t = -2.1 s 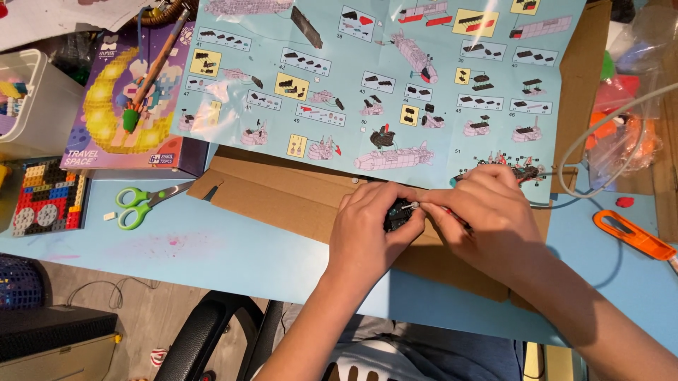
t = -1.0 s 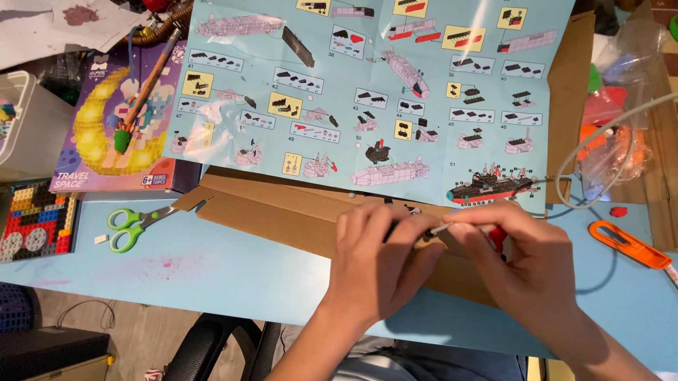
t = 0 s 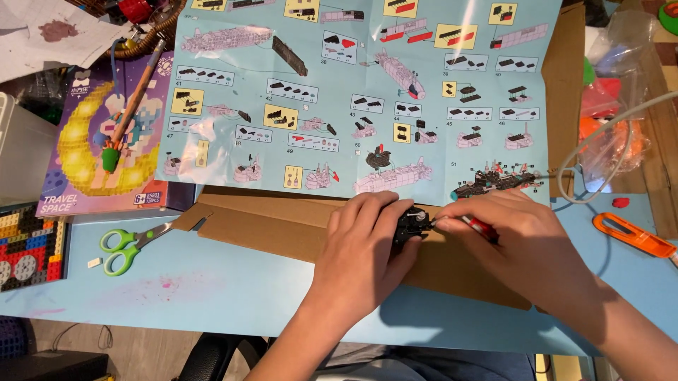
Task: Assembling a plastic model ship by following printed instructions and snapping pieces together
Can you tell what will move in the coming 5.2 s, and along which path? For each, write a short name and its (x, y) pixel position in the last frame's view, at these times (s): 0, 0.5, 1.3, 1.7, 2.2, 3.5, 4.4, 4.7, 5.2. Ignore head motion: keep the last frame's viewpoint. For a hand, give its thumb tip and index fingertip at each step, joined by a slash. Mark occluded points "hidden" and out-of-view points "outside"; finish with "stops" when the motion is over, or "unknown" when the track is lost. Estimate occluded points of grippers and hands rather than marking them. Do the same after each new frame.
small red flag piece: (482, 228) (457, 226) (478, 192) (444, 211) (437, 219) (465, 213) (483, 211) (444, 193) (460, 179)
thin grey rod piece: (435, 221) (421, 219) (468, 189) (437, 216) (426, 223) (455, 218) (419, 210) (441, 224) (431, 213)
left hand: (414, 241)/(407, 203) (405, 235)/(404, 207) (404, 236)/(403, 207) (404, 238)/(409, 209) (404, 237)/(408, 208) (439, 256)/(424, 220) (409, 229)/(407, 228) (431, 238)/(420, 235) (408, 244)/(406, 202)
right hand: (447, 225)/(441, 221) (430, 226)/(434, 224) (483, 200)/(446, 180) (445, 215)/(428, 209) (441, 223)/(425, 214) (462, 222)/(468, 257) (483, 224)/(452, 188) (449, 235)/(443, 234) (443, 212)/(436, 210)

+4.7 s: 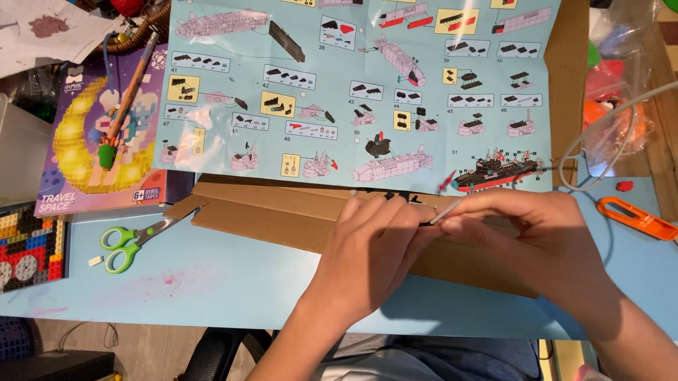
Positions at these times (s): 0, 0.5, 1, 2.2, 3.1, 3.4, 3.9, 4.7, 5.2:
black brick ship tower assembly: (415, 219) (407, 219) (407, 218) (413, 216) (428, 220) (427, 218) (429, 219) (430, 216) (433, 220)
small red flag piece: (446, 182) (462, 168) (462, 168) (459, 167) (435, 185) (437, 181) (439, 181) (432, 182) (429, 185)
thin grey rod piece: (443, 213) (433, 203) (418, 214) (422, 188) (426, 191) (424, 189) (430, 188) (427, 190) (423, 191)
left hand: (433, 227)/(422, 224) (409, 234)/(407, 192) (402, 229)/(405, 198) (415, 231)/(414, 184) (423, 205)/(423, 190) (416, 195)/(425, 190) (417, 194)/(423, 190) stops
right hand: (452, 225)/(445, 223) (445, 201)/(437, 200) (439, 214)/(428, 208) (461, 171)/(459, 164) (439, 189)/(433, 186) (448, 180)/(436, 176) (448, 187)/(439, 176) (441, 185)/(435, 176) (439, 186)/(438, 178)

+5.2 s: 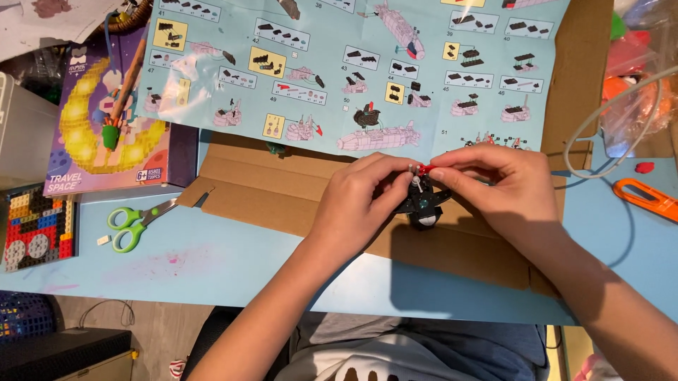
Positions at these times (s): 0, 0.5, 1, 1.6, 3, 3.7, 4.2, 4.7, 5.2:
black brick ship tower assembly: (423, 205) (424, 203) (421, 205) (423, 203) (422, 201) (403, 186) (409, 189) (411, 191) (403, 182)
small red flag piece: (424, 169) (420, 171) (415, 175) (416, 174) (414, 172) (428, 168) (434, 185) (440, 182) (433, 188)
left hand: (407, 176)/(416, 169) (405, 179)/(416, 170) (405, 183)/(401, 181) (402, 180)/(403, 177) (400, 181)/(399, 179) (408, 198)/(406, 156) (398, 198)/(417, 181) (396, 193)/(413, 188) (394, 200)/(403, 191)
right hand: (434, 172)/(434, 164) (431, 172)/(432, 167) (427, 178)/(428, 173) (425, 178)/(427, 173) (423, 176)/(421, 173) (440, 174)/(444, 168) (431, 196)/(423, 172) (452, 186)/(451, 211) (440, 193)/(428, 174)

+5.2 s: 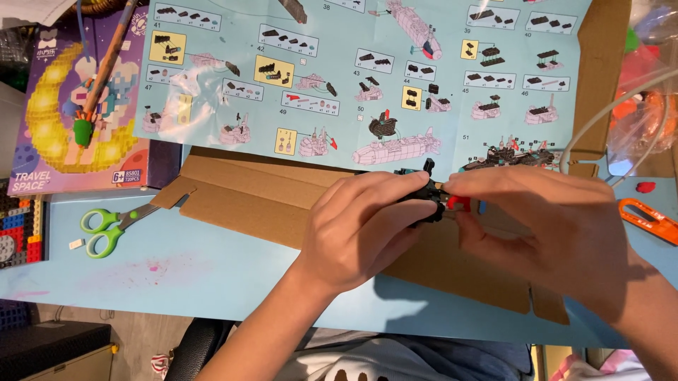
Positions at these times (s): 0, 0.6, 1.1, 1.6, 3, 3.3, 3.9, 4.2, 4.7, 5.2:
black brick ship tower assembly: (427, 198) (425, 192) (424, 204) (415, 192) (414, 209) (414, 200) (419, 201) (419, 205) (418, 195) (426, 185)
small red flag piece: (458, 202) (460, 192) (434, 157) (432, 156) hidden hidden hidden hidden hidden hidden
thin grey rod piece: hidden (450, 205) (423, 161) (424, 157) (426, 178) (429, 171) (441, 169) (439, 174) (450, 161) (463, 163)
left hand: (417, 217)/(427, 208) (422, 212)/(420, 203) (397, 179)/(413, 170) (432, 222)/(425, 155) (431, 246)/(416, 177) (427, 238)/(409, 165) (433, 235)/(409, 161) (434, 237)/(415, 169) (435, 232)/(408, 159) (419, 232)/(403, 148)
right hand: (464, 206)/(453, 188) (468, 211)/(456, 166) (444, 158)/(428, 163) (440, 155)/(428, 164) (440, 171)/(437, 171) (447, 170)/(439, 165) (469, 170)/(453, 160) (490, 165)/(452, 167) (461, 176)/(453, 132) (438, 203)/(424, 160)

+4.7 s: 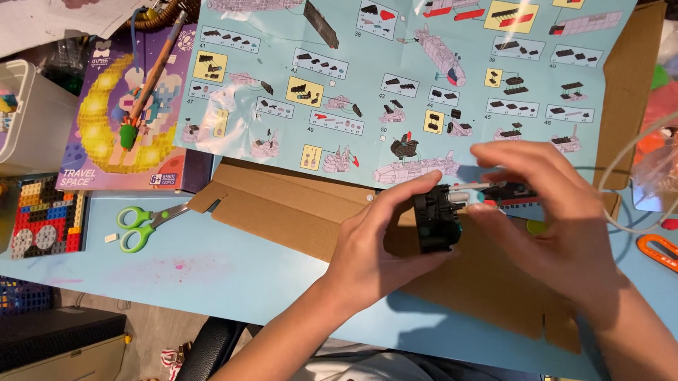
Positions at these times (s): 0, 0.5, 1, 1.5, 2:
black brick ship tower assembly: (436, 218) (444, 208) (441, 196) stops
small red flag piece: hidden hidden (480, 201) (477, 208) (471, 212)
thin grey rod piece: (469, 187) (482, 188) (462, 213) (456, 220) (449, 222)
left hand: (451, 255)/(429, 183) (435, 254)/(425, 173) (422, 209)/(427, 177) stops
right hand: (479, 203)/(474, 160) (456, 226)/(443, 183) (443, 225)/(448, 171) (443, 228)/(453, 172) (441, 227)/(453, 175)

